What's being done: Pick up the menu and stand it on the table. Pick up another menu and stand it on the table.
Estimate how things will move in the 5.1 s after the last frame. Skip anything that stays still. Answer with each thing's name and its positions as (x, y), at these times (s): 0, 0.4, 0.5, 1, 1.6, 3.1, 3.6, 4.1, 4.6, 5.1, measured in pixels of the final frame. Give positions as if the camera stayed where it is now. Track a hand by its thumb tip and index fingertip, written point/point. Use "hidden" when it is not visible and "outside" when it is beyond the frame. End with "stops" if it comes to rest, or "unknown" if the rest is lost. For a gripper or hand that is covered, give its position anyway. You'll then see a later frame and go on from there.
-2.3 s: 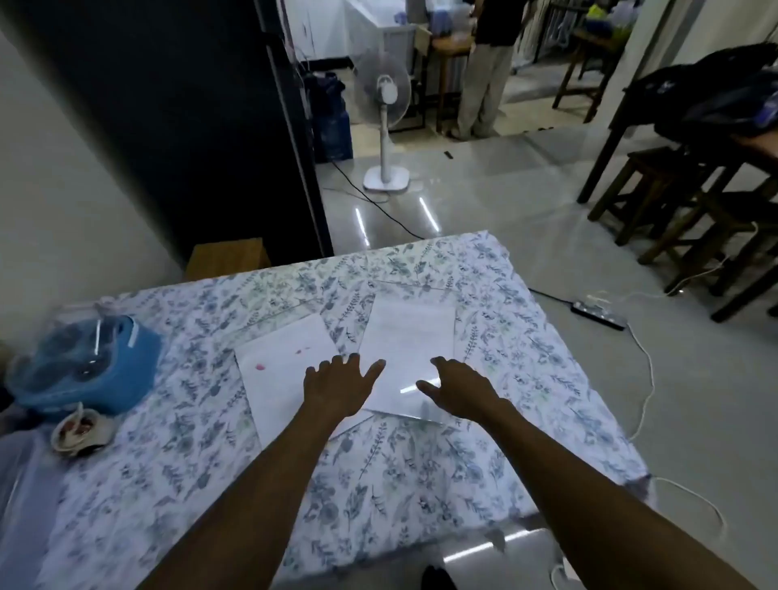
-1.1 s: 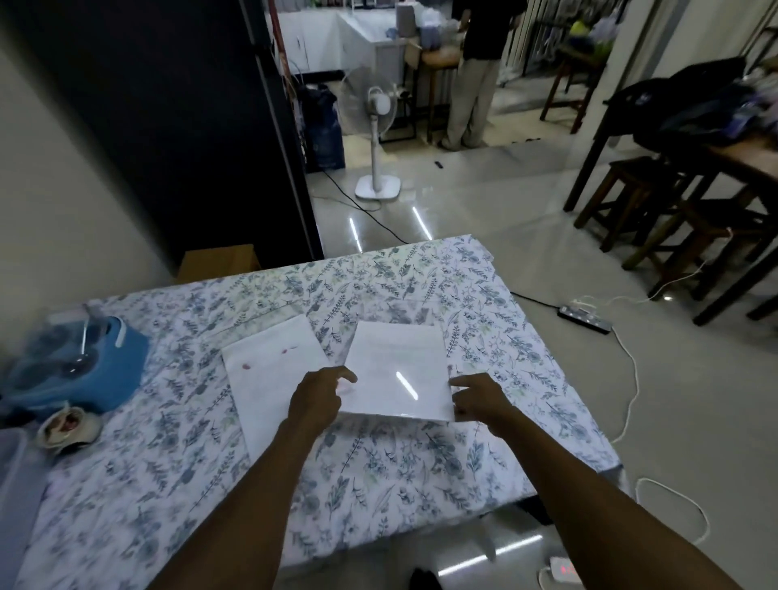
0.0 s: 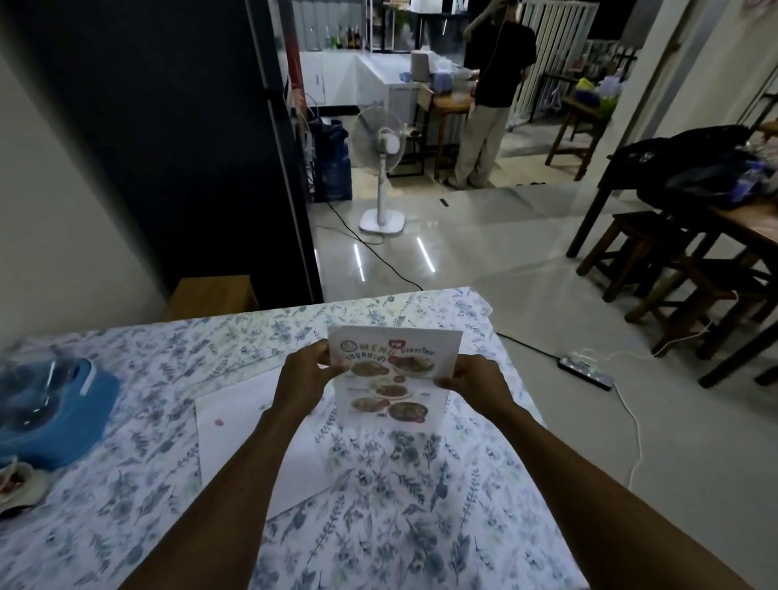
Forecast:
Chinese food menu in acrylic stand: (253, 440) (253, 440) (253, 440) (253, 440) (253, 440) (253, 440) (253, 440) (251, 449) (204, 499) (143, 495)
left hand: (351, 364)/(343, 353) (353, 361)/(346, 347) (353, 373)/(348, 356) (351, 374)/(345, 366) (350, 374)/(343, 378) (309, 417)/(299, 411) (204, 495)/(197, 488) (179, 526)/(188, 514) (86, 583)/(104, 562) outside/(8, 542)
right hand: (436, 383)/(439, 374) (428, 384)/(431, 373) (426, 389)/(431, 377) (414, 395)/(427, 388) (413, 400)/(429, 399) (408, 443)/(431, 441) (301, 483)/(332, 468) (286, 490)/(313, 472) (288, 549)/(271, 525) (208, 489)/(215, 500)

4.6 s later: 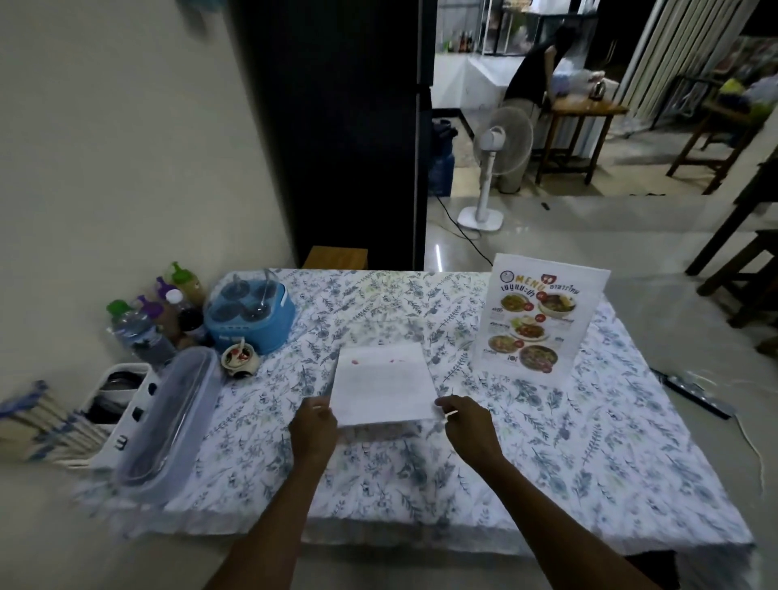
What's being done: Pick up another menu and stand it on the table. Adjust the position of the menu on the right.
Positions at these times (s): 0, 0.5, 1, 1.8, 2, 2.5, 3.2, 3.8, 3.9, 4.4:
Chinese food menu in acrylic stand: (383, 384) (365, 358) (365, 330) (370, 328) (368, 327) (365, 321) (356, 325) stops
left hand: (322, 410)/(328, 403) (287, 352)/(300, 360) (322, 301)/(318, 307) (333, 295)/(328, 294) (332, 298)/(326, 298) (348, 320)/(327, 319) (434, 346)/(401, 341) (500, 352)/(468, 343) (503, 353)/(473, 342) (507, 345)/(489, 341)
right hand: (454, 426)/(439, 408) (424, 354)/(425, 364) (394, 310)/(406, 311) (411, 371)/(414, 377) (412, 367)/(416, 375) (428, 374)/(440, 370) (517, 392)/(534, 389) (576, 389)/(593, 388) (568, 385)/(585, 380) (565, 370)/(560, 374)

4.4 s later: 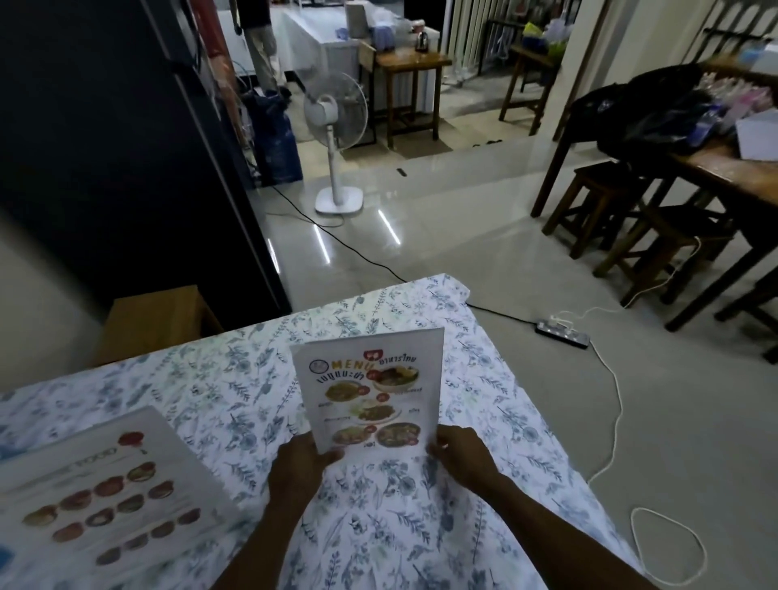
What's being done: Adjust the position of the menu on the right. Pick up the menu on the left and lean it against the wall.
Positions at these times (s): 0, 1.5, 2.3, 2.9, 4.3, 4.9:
Thai food menu in acrylic stand: (373, 398) (405, 238) (408, 241) stops
Chinese food menu in acrylic stand: (112, 502) (112, 502) (112, 502) (112, 502) (112, 502) (123, 449)
left hand: (350, 447)/(331, 437) (392, 284)/(376, 284) (394, 293)/(379, 290) (388, 313)/(359, 302) outside (80, 526)/(77, 508)
right hand: (430, 442)/(427, 442) (446, 275)/(449, 279) (452, 282)/(457, 291) (447, 311)/(449, 304) (223, 536)/(242, 498) (207, 483)/(224, 466)

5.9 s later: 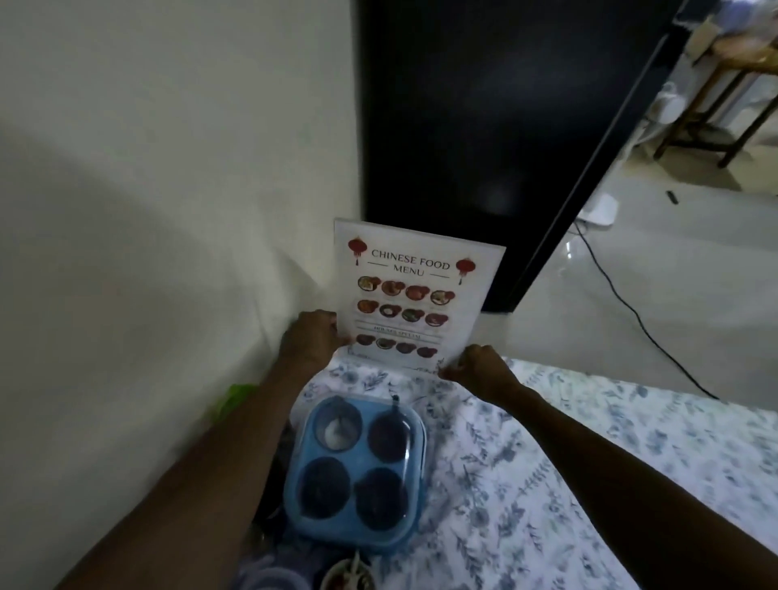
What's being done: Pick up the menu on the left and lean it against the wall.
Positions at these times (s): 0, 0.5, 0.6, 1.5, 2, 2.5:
Chinese food menu in acrylic stand: (406, 299) (360, 290) (353, 289) (333, 285) (333, 285) (326, 289)
left hand: (360, 339)/(347, 331) (314, 329)/(291, 329) (313, 328)/(290, 327) (308, 321)/(290, 327) (302, 316)/(287, 324) (302, 316)/(282, 326)
right hand: (442, 376)/(449, 364) (397, 363)/(402, 346) (392, 360)/(400, 344) (366, 358)/(378, 345) (365, 357)/(380, 343) (381, 365)/(389, 349)

